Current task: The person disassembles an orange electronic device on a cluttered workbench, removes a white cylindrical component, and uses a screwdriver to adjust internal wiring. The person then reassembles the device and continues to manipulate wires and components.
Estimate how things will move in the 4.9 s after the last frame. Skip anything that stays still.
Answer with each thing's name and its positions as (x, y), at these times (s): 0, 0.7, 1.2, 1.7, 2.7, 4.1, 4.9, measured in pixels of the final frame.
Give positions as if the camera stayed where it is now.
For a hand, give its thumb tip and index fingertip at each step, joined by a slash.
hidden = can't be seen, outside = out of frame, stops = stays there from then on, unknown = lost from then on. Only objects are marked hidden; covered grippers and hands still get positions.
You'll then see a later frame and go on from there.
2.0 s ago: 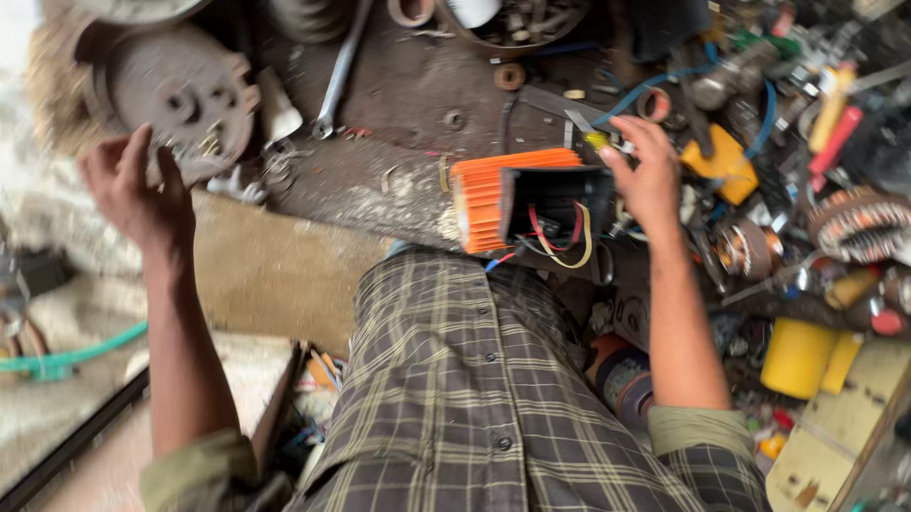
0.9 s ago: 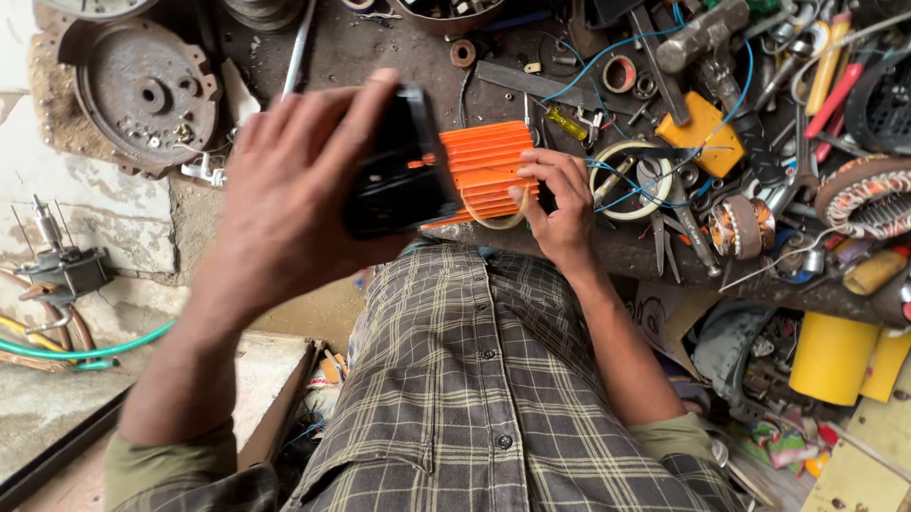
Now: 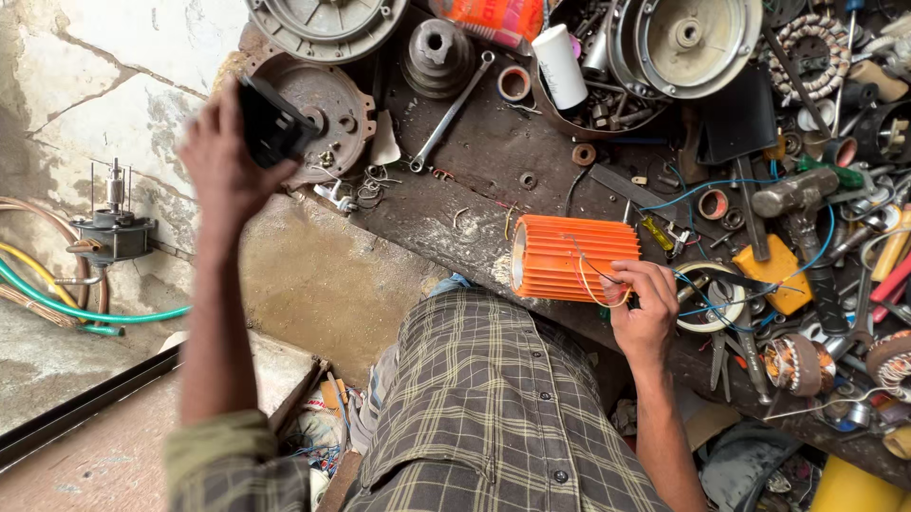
orange finned motor housing with wires: (575, 259) (581, 260) (562, 255) (579, 252) (520, 271) (552, 259) (541, 259)
black plastic terminal box: (273, 121) (293, 111) stops
left hand: (305, 170)/(237, 81) (203, 142)/(118, 123) (291, 197)/(242, 170) (626, 321)/(649, 233) (489, 293)/(492, 276) (495, 276)/(500, 282) (498, 280)/(488, 282)
right hand: (603, 276)/(616, 276) (612, 281)/(624, 278) (611, 285)/(635, 262) (589, 299)/(599, 271) (490, 317)/(518, 278) (513, 307)/(531, 266) (512, 304)/(528, 263)

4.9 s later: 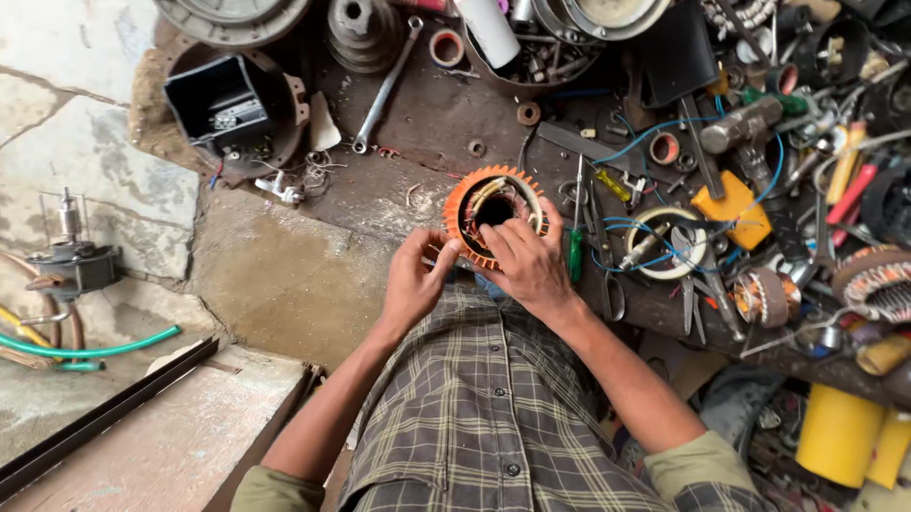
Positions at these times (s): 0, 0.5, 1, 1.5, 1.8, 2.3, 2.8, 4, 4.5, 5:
orange finned motor housing with wires: (494, 218) (496, 218) (491, 216) (476, 223) (493, 219) (493, 219) (493, 219) (493, 219) (493, 219) (512, 223)
left hand: (456, 246)/(448, 250) (458, 243)/(462, 257) (419, 296)/(407, 309) (380, 324)/(374, 323) (393, 322)/(380, 315) (368, 320)/(360, 321) (346, 329)/(331, 332) (259, 224)/(263, 221) (228, 128)/(227, 107) (468, 265)/(471, 262)
right hand: (474, 267)/(483, 224) (477, 265)/(485, 225) (477, 266)/(486, 229) (459, 282)/(469, 228) (399, 329)/(398, 299) (419, 329)/(407, 317) (414, 322)/(410, 309) (434, 252)/(443, 246) (455, 304)/(454, 287) (502, 285)/(531, 220)

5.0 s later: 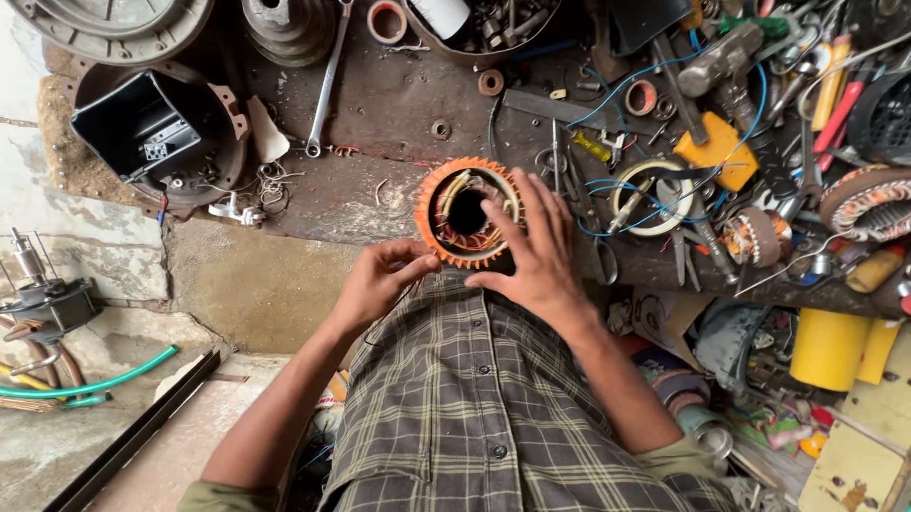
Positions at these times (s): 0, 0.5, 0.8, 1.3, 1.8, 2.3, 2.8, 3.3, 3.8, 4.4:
orange finned motor housing with wires: (471, 212) (436, 207) (436, 195) (459, 205) (485, 202) (459, 196) (451, 188) (447, 190) (447, 193) (422, 201)
green-handled screwdriver: (557, 168) (557, 168) (557, 168) (557, 168) (581, 176) (557, 262) (506, 262) (504, 251) (510, 252) (476, 256)
left hand: (433, 261)/(436, 257) (403, 256)/(399, 258) (406, 250)/(404, 248) (422, 270)/(416, 210) (447, 221)/(472, 213) (453, 254)/(455, 214) (452, 254)/(434, 226) (450, 250)/(446, 235) (447, 252)/(441, 232) (444, 255)/(429, 243)
right hand: (471, 277)/(488, 207) (432, 262)/(424, 215) (409, 240)/(402, 221) (507, 212)/(508, 207) (565, 208)/(577, 190) (561, 298)/(557, 268) (557, 297)/(551, 262) (545, 265)/(551, 249) (553, 279)/(545, 252) (489, 254)/(491, 250)

